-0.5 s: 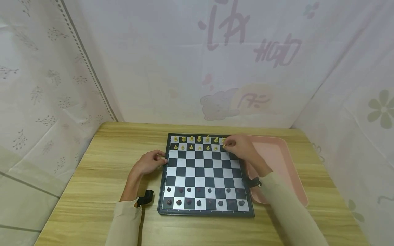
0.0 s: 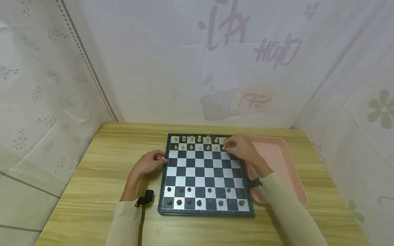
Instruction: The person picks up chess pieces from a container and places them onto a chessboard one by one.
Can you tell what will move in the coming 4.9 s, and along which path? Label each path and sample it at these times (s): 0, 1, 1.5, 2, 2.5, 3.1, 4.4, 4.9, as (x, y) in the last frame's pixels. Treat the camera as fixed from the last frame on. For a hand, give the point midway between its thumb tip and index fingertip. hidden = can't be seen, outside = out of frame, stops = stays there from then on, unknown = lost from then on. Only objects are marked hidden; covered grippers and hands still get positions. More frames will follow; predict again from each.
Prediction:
yellow chess pawn: hidden (253, 184) (253, 185) (258, 172) (259, 162) (254, 154) (254, 152) (255, 147)
right hand: (232, 147) (261, 175) (260, 186) (266, 173) (268, 162) (261, 155) (261, 154) (262, 149)

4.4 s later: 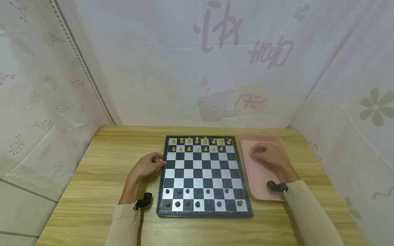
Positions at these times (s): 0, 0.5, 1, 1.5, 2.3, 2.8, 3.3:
yellow chess pawn: (251, 152) (252, 148) (241, 147) (233, 146) (230, 148) stops
right hand: (259, 154) (259, 149) (247, 147) (240, 146) (238, 148) (239, 148) (247, 144)

